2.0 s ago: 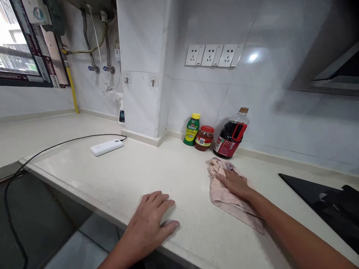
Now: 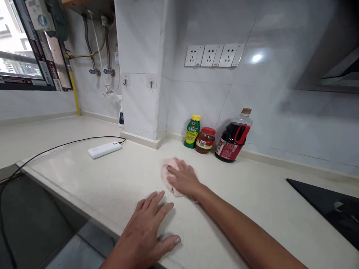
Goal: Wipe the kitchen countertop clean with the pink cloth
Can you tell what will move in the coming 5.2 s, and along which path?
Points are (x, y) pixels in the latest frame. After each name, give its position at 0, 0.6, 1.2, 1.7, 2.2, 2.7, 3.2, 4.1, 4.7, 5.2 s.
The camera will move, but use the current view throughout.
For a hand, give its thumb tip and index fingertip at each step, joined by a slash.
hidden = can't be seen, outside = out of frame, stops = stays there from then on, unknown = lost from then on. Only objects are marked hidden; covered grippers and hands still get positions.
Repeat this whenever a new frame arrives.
pink cloth: (176, 177) (227, 171) (237, 218) (207, 181) (248, 212) (319, 266) (198, 241) outside (290, 256) outside
left hand: (172, 238)/(174, 207) (167, 231)/(172, 210) (172, 234)/(173, 210) (170, 228)/(170, 209) (168, 226)/(168, 209) (201, 252)/(200, 224) (212, 253)/(207, 213) (217, 262)/(210, 223) (214, 254)/(206, 224) (219, 265)/(207, 231)
right hand: (168, 178)/(167, 169) (223, 168)/(221, 163) (235, 222)/(228, 205) (206, 183)/(201, 174) unknown

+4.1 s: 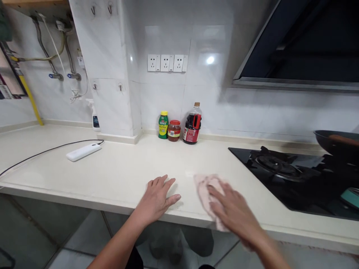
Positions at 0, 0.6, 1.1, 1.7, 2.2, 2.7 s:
pink cloth: (212, 197) (220, 187) (267, 216) (209, 216) (202, 214) (194, 212)
left hand: (178, 197)/(175, 181) (177, 195)/(174, 184) (179, 198)/(175, 187) (179, 198)/(175, 188) (181, 202)/(174, 192) (179, 200)/(175, 184)
right hand: (212, 203)/(209, 189) (212, 189)/(212, 180) (264, 220)/(264, 213) (207, 232)/(205, 230) unknown

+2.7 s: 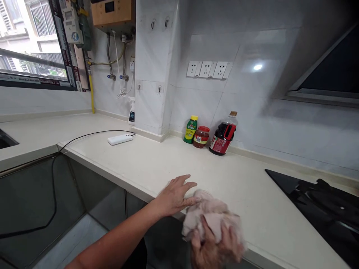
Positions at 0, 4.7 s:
pink cloth: (212, 220) (179, 183)
left hand: (199, 202)/(196, 187) (193, 188)/(191, 176)
right hand: (200, 232)/(207, 223) (231, 214)/(232, 206)

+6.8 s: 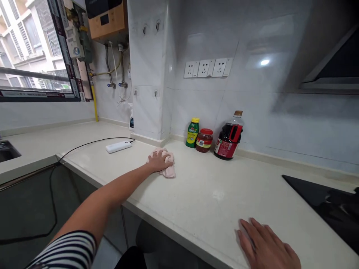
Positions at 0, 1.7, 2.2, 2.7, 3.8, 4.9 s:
pink cloth: (164, 164) (154, 156) (189, 181) (153, 187) (196, 223) (226, 171)
left hand: (173, 165)/(170, 157) (161, 156)/(158, 150) (201, 187)/(199, 175) (157, 189)/(160, 176) (175, 208)/(177, 192) (166, 201)/(167, 189)

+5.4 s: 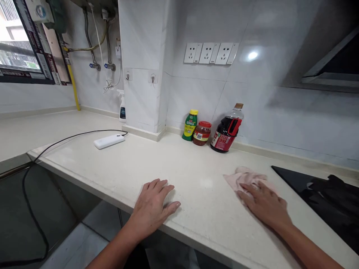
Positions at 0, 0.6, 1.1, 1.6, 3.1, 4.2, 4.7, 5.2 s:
pink cloth: (247, 183) (173, 158) (216, 156) (252, 175) (280, 222) (197, 193) (173, 194) (212, 173)
left hand: (177, 205)/(175, 190) (171, 203)/(171, 185) (170, 202)/(171, 189) (171, 201)/(170, 189) (173, 200)/(170, 189) (177, 203)/(175, 184) (167, 188)/(162, 169) (171, 197)/(169, 184)
right hand: (240, 192)/(243, 185) (176, 163)/(171, 158) (219, 159)/(216, 156) (255, 181)/(253, 175) (293, 244)/(280, 226) (221, 189)/(213, 182) (158, 201)/(156, 179) (220, 176)/(219, 169)

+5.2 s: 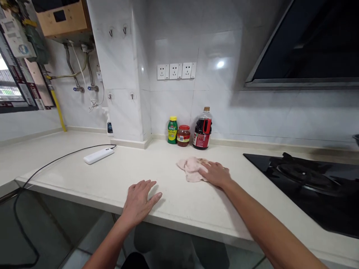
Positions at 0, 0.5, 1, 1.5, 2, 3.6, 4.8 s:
pink cloth: (195, 169) (225, 199) (159, 203) (221, 214) (287, 234) (279, 252) (198, 188)
left hand: (158, 194)/(157, 184) (163, 194)/(160, 184) (152, 187)/(152, 177) (157, 191)/(157, 184) (161, 194)/(160, 186) (163, 195)/(161, 188) (155, 189)/(159, 185)
right hand: (200, 169)/(200, 164) (223, 199)/(221, 188) (150, 205)/(148, 191) (231, 213)/(224, 202) (306, 254)/(301, 239) (262, 256)/(259, 241) (192, 192)/(188, 184)

